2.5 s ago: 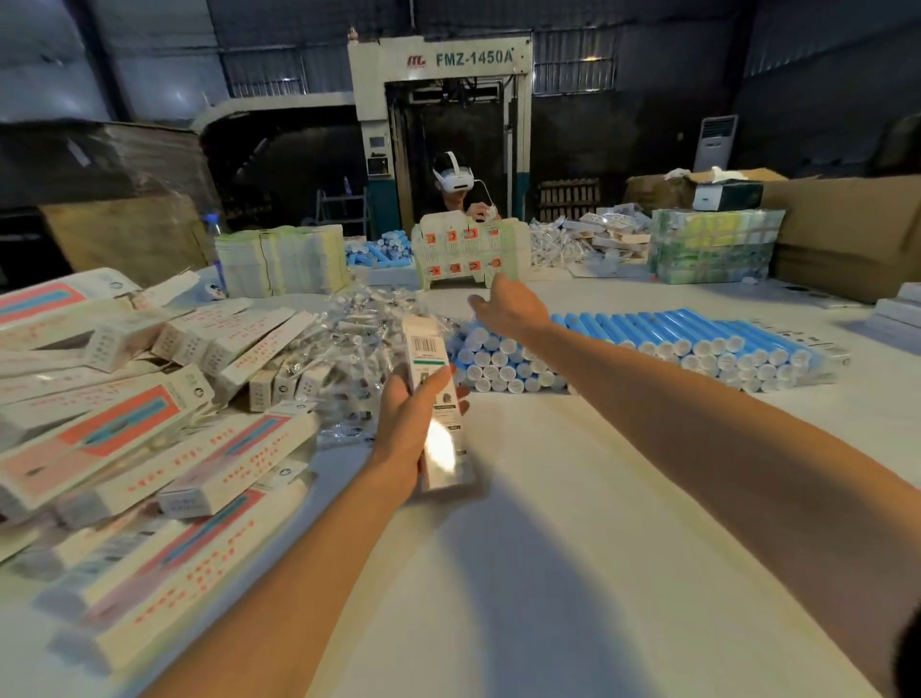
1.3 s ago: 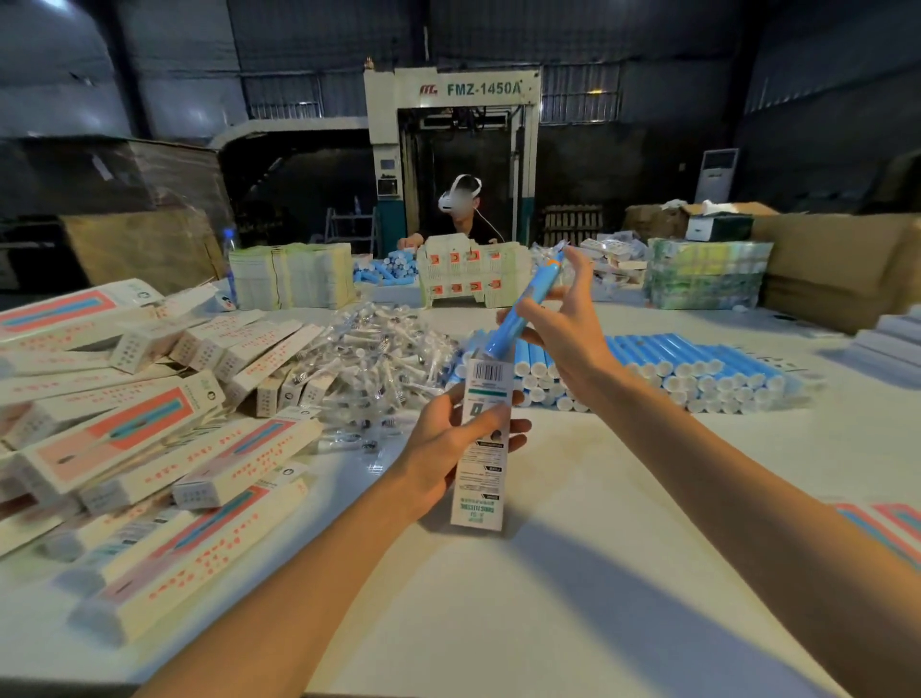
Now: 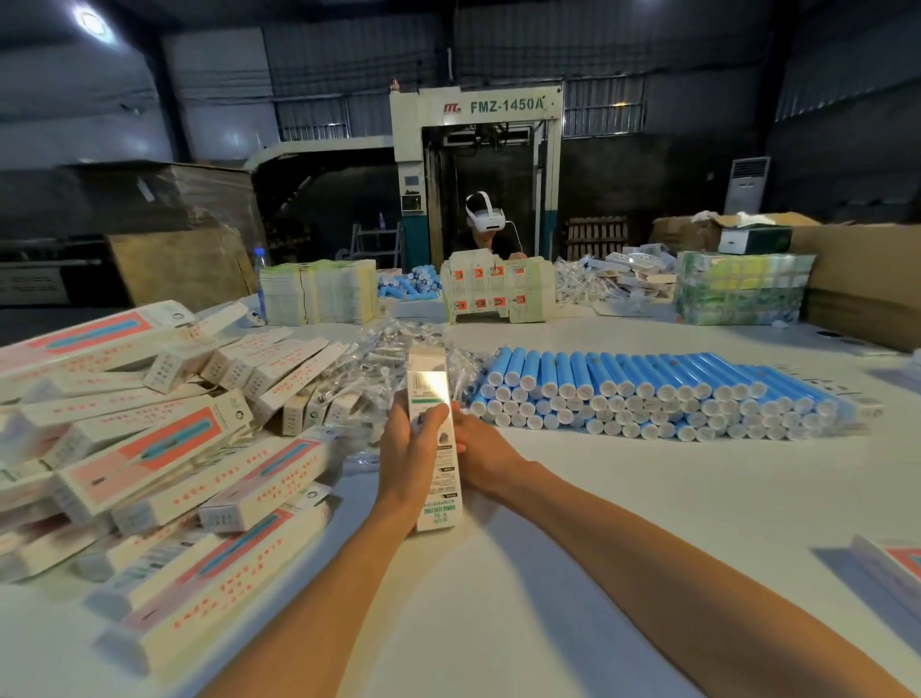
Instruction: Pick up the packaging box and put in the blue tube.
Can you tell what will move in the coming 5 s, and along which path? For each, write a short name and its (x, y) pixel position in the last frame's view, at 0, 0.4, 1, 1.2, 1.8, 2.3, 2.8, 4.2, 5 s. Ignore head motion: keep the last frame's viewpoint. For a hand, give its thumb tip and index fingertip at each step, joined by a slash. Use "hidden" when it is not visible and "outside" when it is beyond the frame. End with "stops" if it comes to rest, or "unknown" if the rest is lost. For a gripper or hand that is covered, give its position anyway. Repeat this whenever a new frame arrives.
white and pink toothbrush box: (433, 443) (450, 449) (493, 465) (493, 463) (511, 463) (529, 468) (527, 475) (506, 485) (507, 488)
brush head in clear wrapper: hidden (479, 411) (523, 347) (509, 348) hidden hidden hidden hidden hidden
left hand: (442, 406)/(433, 391) (460, 413)/(458, 396) (514, 428)/(508, 406) (512, 426)/(506, 404) (524, 430)/(493, 380) (542, 435)/(516, 380) (542, 440)/(520, 382) (542, 464)/(502, 381) (548, 464)/(506, 386)
right hand: (465, 445)/(445, 419) (496, 415)/(478, 413) (512, 355)/(522, 327) (505, 348)/(516, 332) (529, 406)/(528, 377) (547, 400)/(534, 392) (547, 373)/(537, 369) (535, 416)/(517, 383) (534, 418)/(529, 397)

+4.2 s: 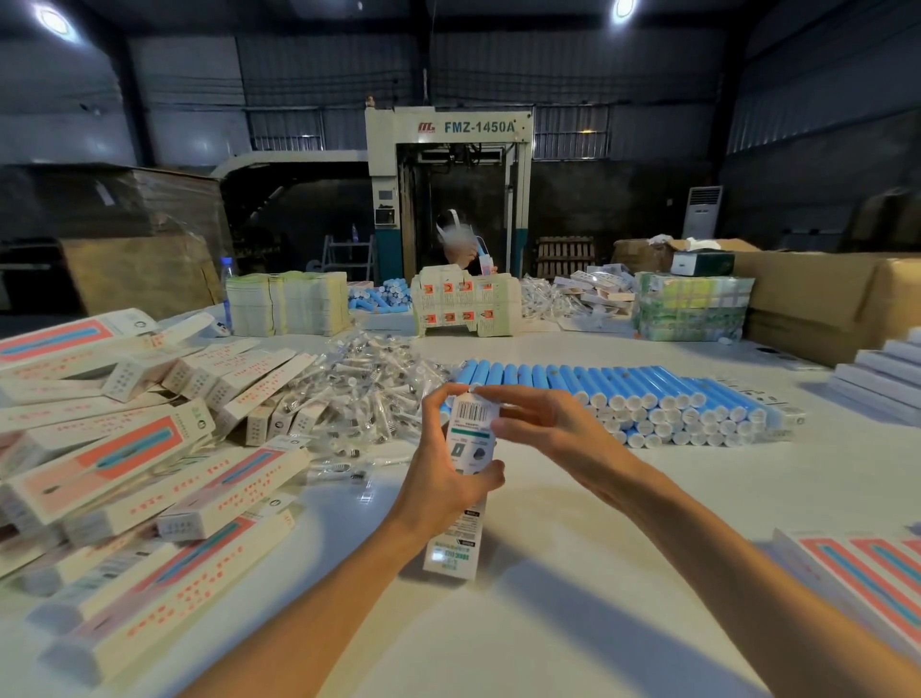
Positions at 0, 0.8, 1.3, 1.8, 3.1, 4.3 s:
white and pink toothbrush box: (462, 485) (463, 487) (472, 486) (502, 470) (815, 561) (815, 561)
white and pink toothbrush box: (236, 489) (236, 489) (236, 489) (236, 489) (236, 489) (280, 448)
left hand: (500, 468)/(463, 389) (505, 468)/(467, 395) (506, 453)/(469, 390) (486, 423)/(472, 393) (521, 514)/(540, 520) (299, 454)/(264, 436)
right hand: (492, 422)/(477, 392) (492, 424)/(488, 405) (488, 428)/(491, 387) (495, 451)/(481, 428) (718, 457)/(719, 457) (477, 476)/(472, 487)

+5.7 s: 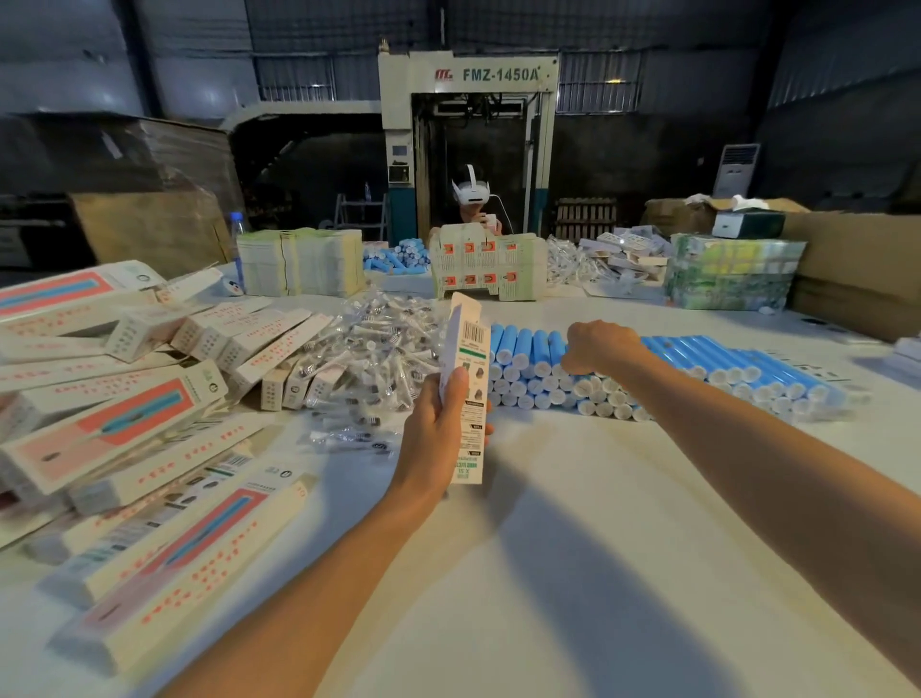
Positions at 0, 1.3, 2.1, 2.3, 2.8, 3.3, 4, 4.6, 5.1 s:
white and pink toothbrush box: (465, 389) (528, 448) (447, 431) (375, 413) (401, 404) (510, 439) (536, 441) (544, 444) (523, 453)
brush head in clear wrapper: hidden hidden hidden hidden (472, 383) (533, 288) hidden hidden hidden
left hand: (458, 371)/(470, 376) (539, 421)/(521, 400) (447, 399)/(444, 393) (376, 386)/(367, 385) (413, 384)/(404, 375) (521, 421)/(503, 398) (527, 418)/(489, 361) (536, 423)/(504, 348) (541, 449)/(492, 346)
right hand: (579, 358)/(581, 349) (534, 306)/(615, 227) (499, 358)/(483, 344) (438, 423)/(417, 401) (501, 377)/(490, 380) (534, 279)/(551, 257) (521, 394)/(528, 345) (550, 337)/(551, 320) (524, 341)/(517, 340)

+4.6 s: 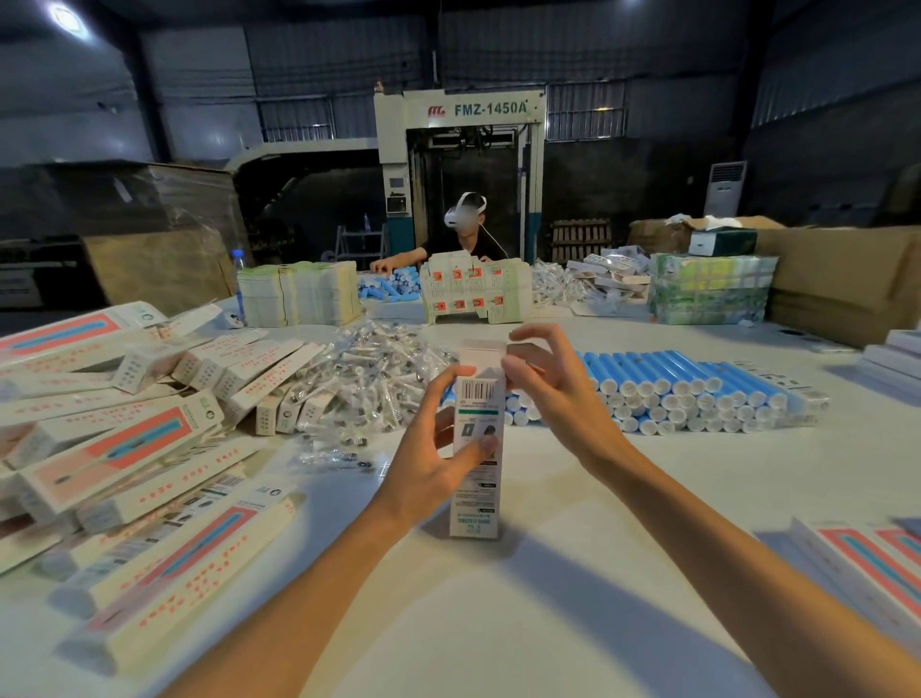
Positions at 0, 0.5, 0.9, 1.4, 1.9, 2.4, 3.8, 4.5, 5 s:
white and pink toothbrush box: (476, 449) (463, 457) (459, 460) (462, 459) (454, 458) (448, 463) outside outside outside
white and pink toothbrush box: (189, 574) (189, 574) (189, 574) (189, 574) (189, 574) (189, 574) (189, 574) (189, 574) (205, 557)
left hand: (498, 436)/(469, 369) (505, 461)/(456, 368) (497, 463)/(451, 373) (497, 467)/(456, 374) (491, 468)/(450, 366) (489, 463)/(449, 374) (512, 493)/(530, 487) (489, 497)/(514, 489) (280, 517)/(226, 488)
right hand: (506, 358)/(507, 342) (483, 362)/(477, 361) (482, 372)/(477, 369) (490, 370)/(482, 373) (482, 412)/(472, 368) (475, 409)/(463, 379) outside (575, 425)/(574, 439) (487, 470)/(476, 473)

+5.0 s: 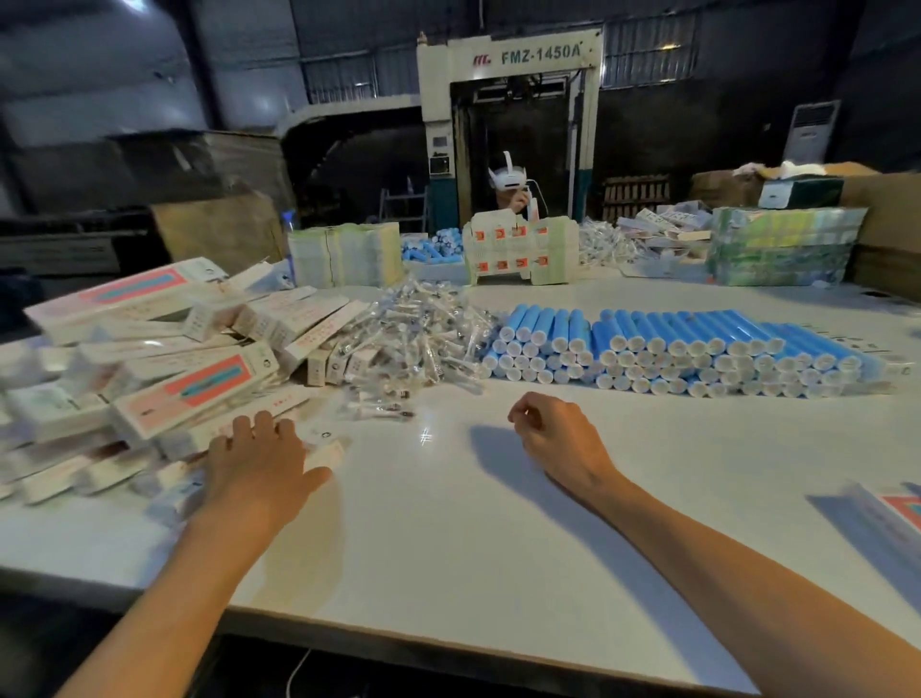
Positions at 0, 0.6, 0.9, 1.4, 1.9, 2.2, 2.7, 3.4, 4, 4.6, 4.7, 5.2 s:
white and pink toothbrush box: (266, 482) (397, 360) (438, 380) (446, 380) (462, 386) (470, 393) (462, 391) (385, 379) (432, 387) (479, 396) (478, 398) (487, 393)
blue tube: hidden hidden hidden (581, 335) (558, 267) (516, 240) (484, 289) hidden hidden hidden hidden hidden
brush head in clear wrapper: hidden hidden hidden hidden hidden hidden hidden hidden (505, 321) (489, 301) (481, 312) hidden
left hand: (330, 454)/(282, 427) (405, 328)/(413, 342) (414, 334)/(453, 345) (463, 362)/(462, 347) (487, 372)/(487, 352) (494, 373)/(498, 355) (483, 368)/(486, 350) (388, 351)/(394, 348) (454, 372)/(455, 351) (508, 382)/(506, 357) (505, 382)/(504, 357) (507, 381)/(477, 313)
right hand: (524, 422)/(513, 424) (520, 412)/(510, 414) (552, 327)/(547, 325) (576, 338)/(579, 334) (555, 245)/(542, 267) (514, 225)/(515, 227) (473, 306)/(481, 255) (482, 388)/(470, 364) (522, 316)/(513, 304) (482, 300)/(493, 292) (481, 311)/(489, 312) (506, 364)/(508, 320)

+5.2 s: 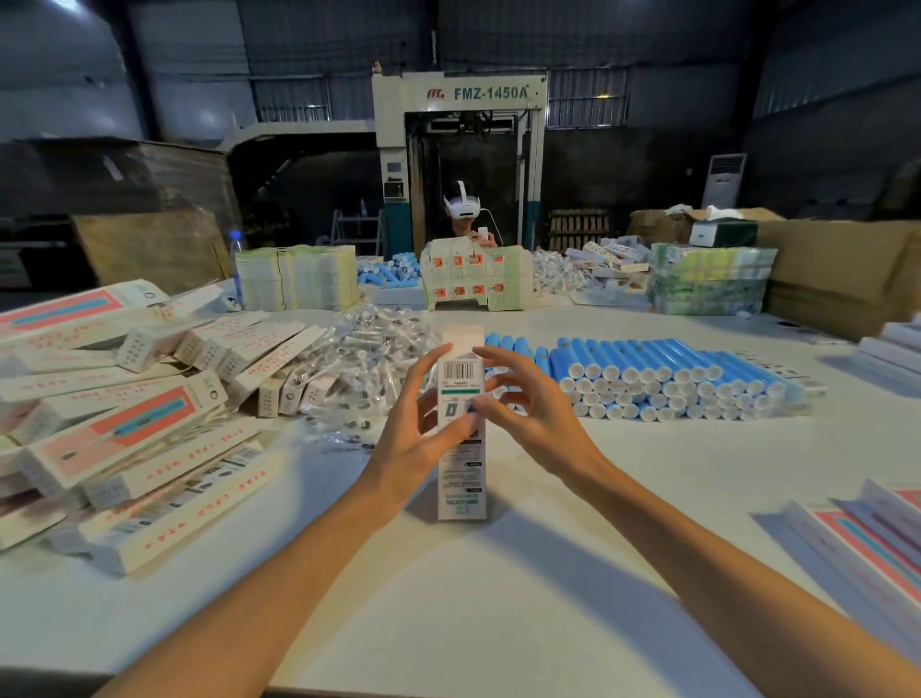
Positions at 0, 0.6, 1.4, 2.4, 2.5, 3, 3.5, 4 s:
white and pink toothbrush box: (462, 430) (485, 441) (474, 452) (464, 451) (464, 450) (514, 426) outside outside
left hand: (477, 414)/(446, 345) (505, 420)/(480, 367) (507, 444)/(476, 362) (495, 433)/(463, 367) (491, 425)/(456, 368) (471, 389)/(474, 363) (519, 444)/(524, 413) (512, 460)/(530, 447)
right hand: (475, 396)/(476, 352) (505, 377)/(501, 372) (504, 353)/(507, 356) (489, 384)/(483, 368) (485, 385)/(483, 363) (500, 404)/(490, 374) (869, 529)/(867, 487) (861, 522)/(896, 499)

